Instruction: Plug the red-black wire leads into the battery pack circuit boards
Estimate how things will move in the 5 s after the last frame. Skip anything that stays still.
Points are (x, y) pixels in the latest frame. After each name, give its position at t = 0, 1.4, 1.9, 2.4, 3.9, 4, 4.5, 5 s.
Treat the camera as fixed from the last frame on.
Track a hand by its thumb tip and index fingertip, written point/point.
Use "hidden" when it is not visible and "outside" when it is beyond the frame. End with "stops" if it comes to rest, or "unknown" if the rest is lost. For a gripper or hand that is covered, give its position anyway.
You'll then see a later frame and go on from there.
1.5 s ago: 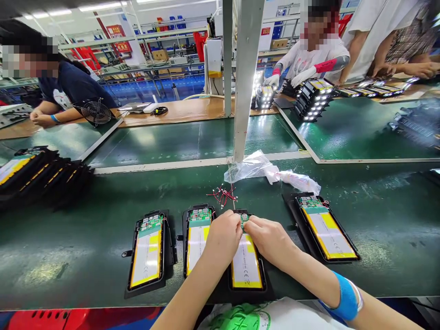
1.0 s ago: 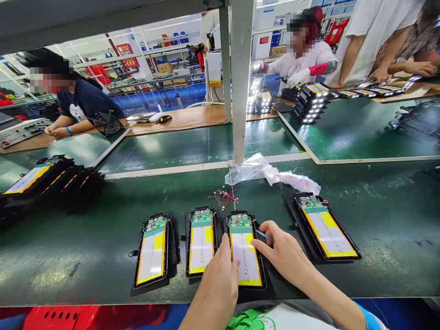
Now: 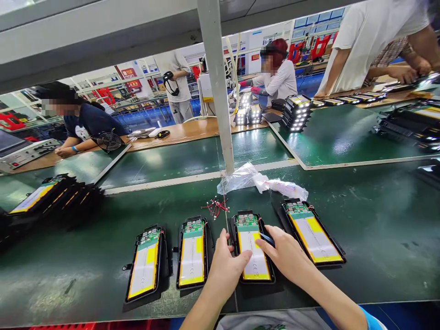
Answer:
black battery pack with yellow cell and green circuit board: (252, 247) (314, 235) stops
black battery pack with yellow cell and green circuit board: (192, 253) (192, 253) (194, 258) (204, 262) stops
thin blue pry tool: (267, 239) hidden hidden (217, 210) (204, 229) (203, 227) (205, 230) hidden
red-black wire lead: hidden hidden hidden (209, 214) (191, 238) (193, 241) (194, 243) (199, 232)
left hand: (247, 248)/(223, 231) (207, 243)/(206, 228) (187, 252)/(182, 242) (195, 255)/(187, 242) (185, 240)/(191, 240) (189, 243)/(194, 245) (194, 246)/(194, 257) (190, 245)/(195, 243)

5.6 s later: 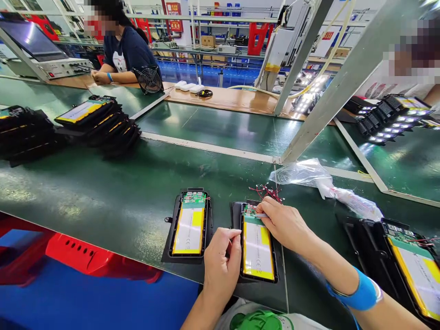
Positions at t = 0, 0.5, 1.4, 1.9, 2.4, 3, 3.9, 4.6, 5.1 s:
red-black wire lead: (254, 212) (254, 211) (264, 212) (260, 214) (261, 214) (260, 215) (258, 211) stops
left hand: (237, 240)/(243, 235) (237, 243)/(242, 237) (256, 216)/(259, 216) (253, 213)/(257, 216) (254, 214)/(257, 217) (253, 214)/(255, 218) (253, 213)/(256, 218) (254, 213)/(256, 216) (254, 213)/(256, 213)
right hand: (264, 213)/(261, 216) (262, 216)/(258, 217) (273, 217)/(270, 222) (266, 217)/(263, 223) (266, 217)/(264, 224) (266, 219)/(262, 223) (265, 212)/(261, 219) (263, 210)/(261, 217) (267, 210)/(264, 215)

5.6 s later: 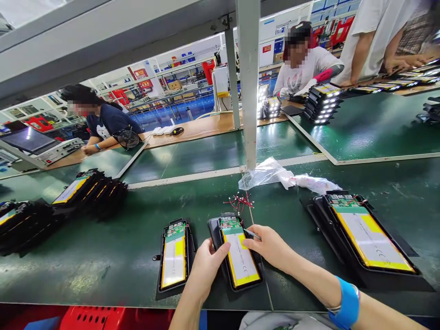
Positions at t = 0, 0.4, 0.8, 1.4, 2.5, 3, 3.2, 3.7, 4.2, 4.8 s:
black battery pack with yellow cell and green circuit board: (238, 253) (264, 248) (396, 229) (362, 219) stops
black battery pack with yellow cell and green circuit board: (175, 256) (175, 256) (175, 256) (175, 256) (223, 267) (227, 266) stops
thin blue pry tool: (250, 234) (287, 226) hidden hidden (235, 221) (221, 231) (221, 230) (221, 230) (221, 229) hidden
red-black wire lead: hidden hidden hidden hidden (223, 231) (211, 242) (208, 242) (208, 245) (209, 240) (217, 238)
left hand: (230, 241)/(223, 235) (255, 233)/(246, 224) (386, 215)/(361, 205) (169, 239)/(145, 237) (211, 241)/(215, 238) (211, 245)/(216, 244) (207, 246)/(211, 243) (206, 247)/(209, 252) (203, 247)/(205, 245) (195, 250)/(199, 251)
right hand: (245, 241)/(247, 242) (275, 233)/(270, 229) (395, 211)/(379, 214) (316, 238)/(306, 227) (228, 227)/(231, 228) (212, 238)/(214, 245) (210, 233)/(212, 240) (214, 243)/(213, 250) (216, 235)/(220, 241) (219, 237)/(221, 240)

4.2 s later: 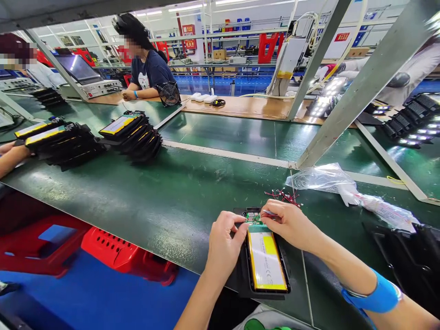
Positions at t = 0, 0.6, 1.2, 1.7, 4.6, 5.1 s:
black battery pack with yellow cell and green circuit board: (265, 254) (265, 254) (264, 254) (266, 253) hidden (377, 288)
thin blue pry tool: (271, 214) hidden hidden hidden hidden (427, 290)
red-black wire lead: (254, 221) (257, 222) (261, 219) (263, 222) hidden hidden
left hand: (246, 225)/(248, 224) (233, 225)/(236, 227) (247, 229)/(248, 221) (253, 225)/(260, 227) unknown
right hand: (263, 219)/(267, 226) (262, 221)/(261, 226) (270, 221)/(262, 216) (275, 227)/(271, 227) unknown

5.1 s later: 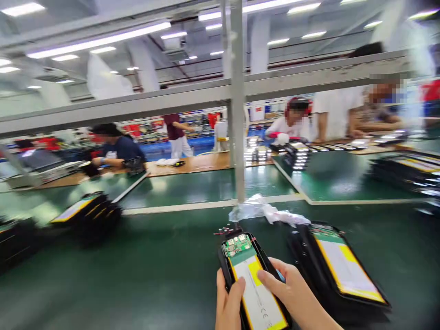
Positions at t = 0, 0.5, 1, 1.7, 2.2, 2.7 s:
black battery pack with yellow cell and green circuit board: (254, 286) (346, 254) (354, 263) hidden hidden hidden
thin blue pry tool: (279, 274) (365, 249) (267, 249) (251, 232) stops
left hand: (242, 272)/(228, 264) (331, 240)/(316, 232) (227, 269)/(234, 273) (149, 311)/(156, 314) (142, 310)/(147, 312) (157, 305)/(160, 305)
right hand: (255, 268)/(247, 265) (345, 238)/(334, 237) (254, 246)/(254, 257) (147, 278)/(151, 281) (148, 282)/(154, 284) (225, 244)/(225, 244)

